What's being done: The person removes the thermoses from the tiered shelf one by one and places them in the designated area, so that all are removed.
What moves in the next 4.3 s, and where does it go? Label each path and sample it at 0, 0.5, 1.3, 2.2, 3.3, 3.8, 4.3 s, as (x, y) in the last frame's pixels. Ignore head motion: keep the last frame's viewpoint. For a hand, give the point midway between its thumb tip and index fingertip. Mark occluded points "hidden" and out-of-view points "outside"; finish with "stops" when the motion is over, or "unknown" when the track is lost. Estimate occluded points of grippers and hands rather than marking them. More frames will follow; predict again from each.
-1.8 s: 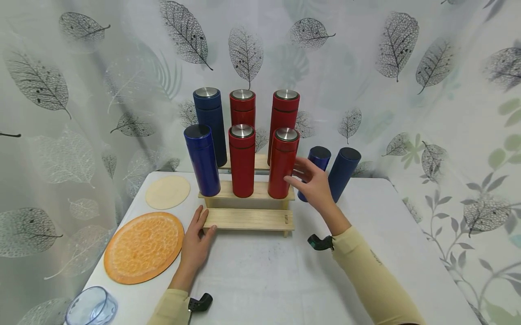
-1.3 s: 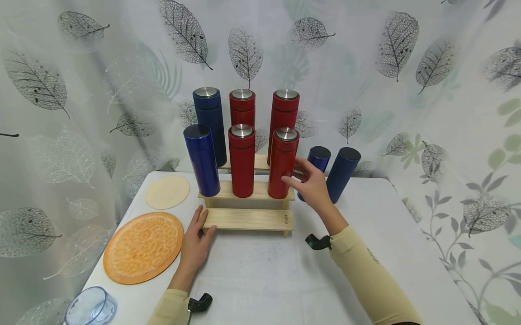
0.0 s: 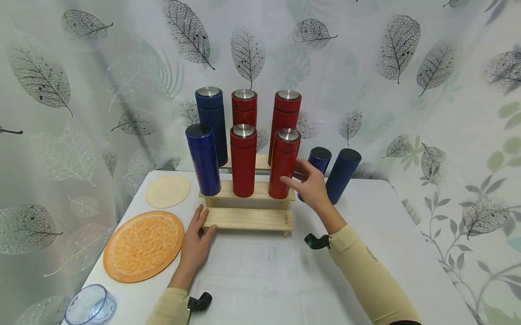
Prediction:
red thermos with silver lid: (283, 163) (284, 163) (289, 164) (300, 165) (323, 167) (339, 169) (353, 172)
right hand: (288, 167) (288, 167) (294, 167) (305, 169) (328, 171) (342, 173) (356, 175)

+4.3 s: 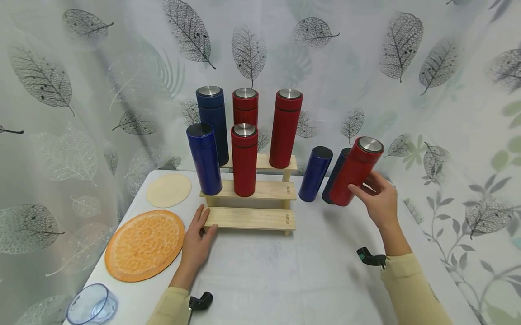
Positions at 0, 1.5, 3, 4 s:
red thermos with silver lid: (355, 172) (378, 172) (366, 178) (365, 180)
right hand: (358, 174) (382, 174) (371, 178) (371, 182)

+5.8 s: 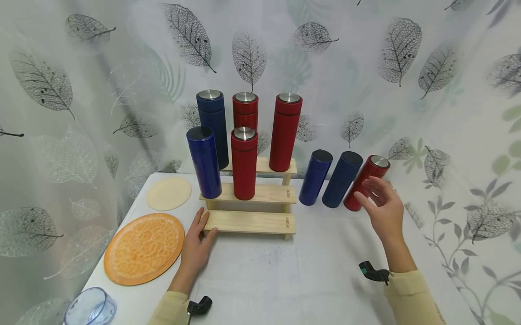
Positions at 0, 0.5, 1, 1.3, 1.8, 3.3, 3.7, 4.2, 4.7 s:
right hand: (365, 184) (347, 183) (329, 183) (320, 181) (305, 179) (264, 175) (257, 174) (250, 171) (248, 171)

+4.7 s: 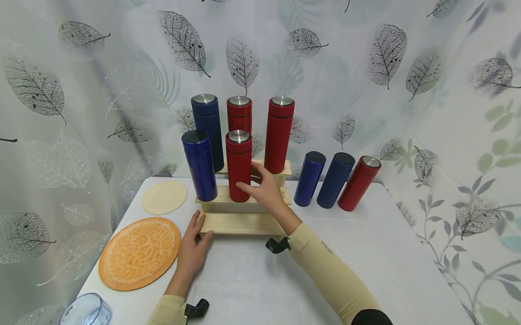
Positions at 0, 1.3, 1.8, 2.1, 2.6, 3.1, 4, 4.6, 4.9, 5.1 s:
red thermos with silver lid: (239, 166) (248, 167) (258, 169) (263, 168) (274, 168) (279, 168) (298, 169) (311, 171) (316, 175) (316, 177)
right hand: (243, 173) (252, 173) (261, 175) (267, 175) (276, 175) (282, 176) (301, 176) (314, 178) (318, 182) (319, 183)

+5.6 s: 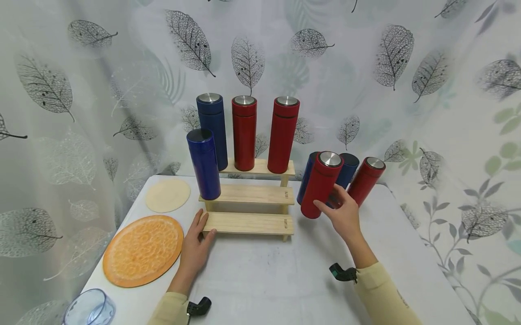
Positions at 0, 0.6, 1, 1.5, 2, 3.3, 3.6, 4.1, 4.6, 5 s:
red thermos with silver lid: (321, 185) (319, 194) (318, 197) stops
right hand: (323, 191) (321, 198) (321, 202) (321, 203) (319, 204) (319, 204) (319, 204) (321, 206) (330, 211) (323, 213)

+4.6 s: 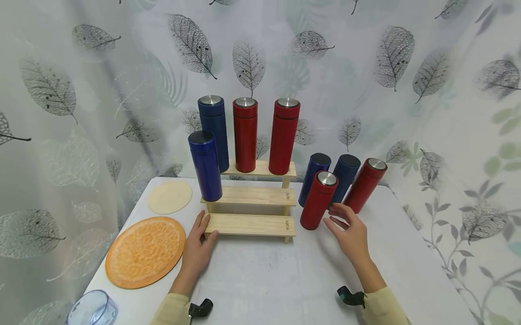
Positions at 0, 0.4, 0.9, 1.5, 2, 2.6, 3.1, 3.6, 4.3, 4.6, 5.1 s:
right hand: (331, 212) (324, 214) (306, 212) (286, 203) (272, 192) (253, 184) (243, 179) (230, 177) (219, 173) (216, 172) (213, 168)

